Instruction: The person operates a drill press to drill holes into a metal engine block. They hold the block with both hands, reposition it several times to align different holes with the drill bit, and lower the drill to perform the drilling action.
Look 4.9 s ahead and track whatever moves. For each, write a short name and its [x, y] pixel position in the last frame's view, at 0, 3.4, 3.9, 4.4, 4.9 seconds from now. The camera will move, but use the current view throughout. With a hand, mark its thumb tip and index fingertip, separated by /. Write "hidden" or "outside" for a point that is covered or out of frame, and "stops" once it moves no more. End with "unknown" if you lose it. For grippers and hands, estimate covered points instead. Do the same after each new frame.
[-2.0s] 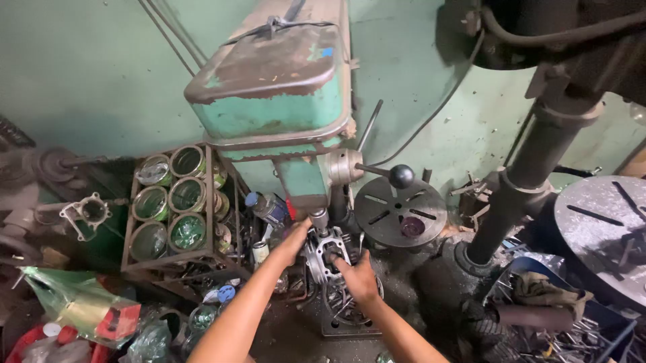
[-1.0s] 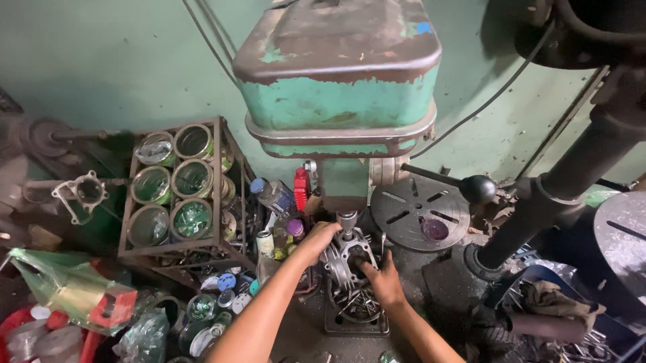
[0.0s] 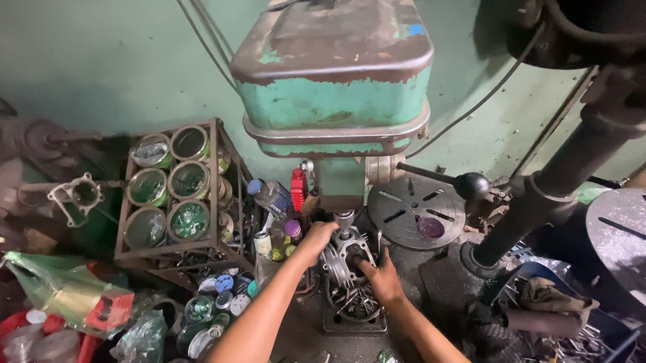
silver metal engine block: [347, 258] [369, 260] [366, 259] stops
thin metal wrench: [380, 246] hidden hidden [419, 297] [399, 295]
left hand: [336, 227]/[343, 234] [347, 220]/[335, 227] [347, 222]/[339, 231] [344, 222]/[340, 232] [352, 221]/[355, 228]

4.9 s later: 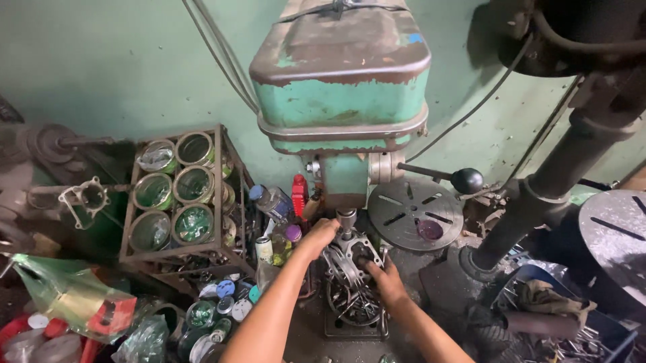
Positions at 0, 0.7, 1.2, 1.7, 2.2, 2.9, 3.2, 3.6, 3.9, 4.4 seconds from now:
thin metal wrench: [386, 292] [385, 296] [386, 294] [383, 295] [382, 297] [383, 297] [381, 297] [382, 299] [382, 300] [378, 311]

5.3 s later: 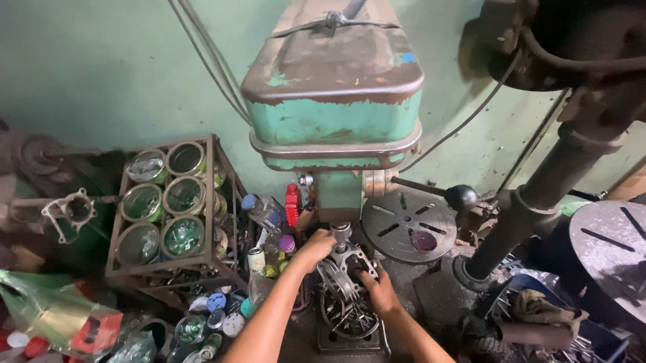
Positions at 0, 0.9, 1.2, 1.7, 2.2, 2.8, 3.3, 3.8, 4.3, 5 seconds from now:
thin metal wrench: [383, 313] [379, 313] [379, 313] [381, 313] [373, 319] [377, 314] [380, 315] [383, 313] [383, 315] [373, 326]
left hand: [339, 237]/[342, 242] [341, 232]/[346, 236] [341, 233]/[343, 238] [342, 236]/[348, 240] [341, 231]/[346, 234] [340, 236]/[347, 237] [342, 236]/[343, 244] [339, 237]/[340, 244] [336, 239]/[335, 245] [323, 231]/[316, 229]

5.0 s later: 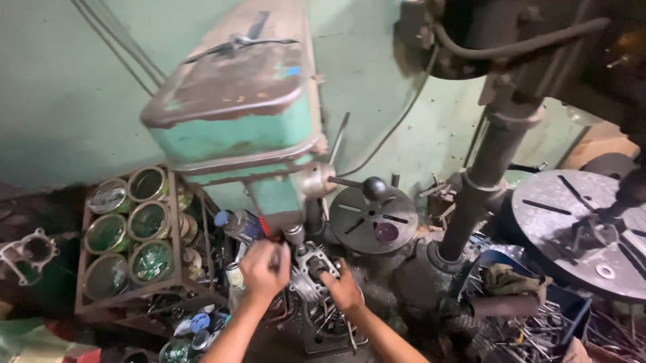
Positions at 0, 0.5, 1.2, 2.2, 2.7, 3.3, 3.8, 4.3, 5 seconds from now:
thin metal wrench: [349, 325] [349, 334] [348, 330] [350, 318] [348, 315] [352, 314] [355, 304] [351, 312] [348, 315]
left hand: [277, 241]/[272, 240] [401, 244]/[386, 229] [392, 242]/[386, 233] [285, 269]/[303, 263] [281, 267]/[299, 264] [293, 224]/[303, 228] [310, 234]/[317, 234] [314, 231]/[316, 233] [317, 232]/[317, 235]
right hand: [324, 273]/[342, 260] [318, 286]/[335, 262] [315, 297]/[339, 275] [324, 265]/[335, 252] [324, 264]/[338, 251] [328, 267]/[335, 257] [333, 266]/[337, 252] [333, 269]/[338, 254] [330, 273]/[335, 258]

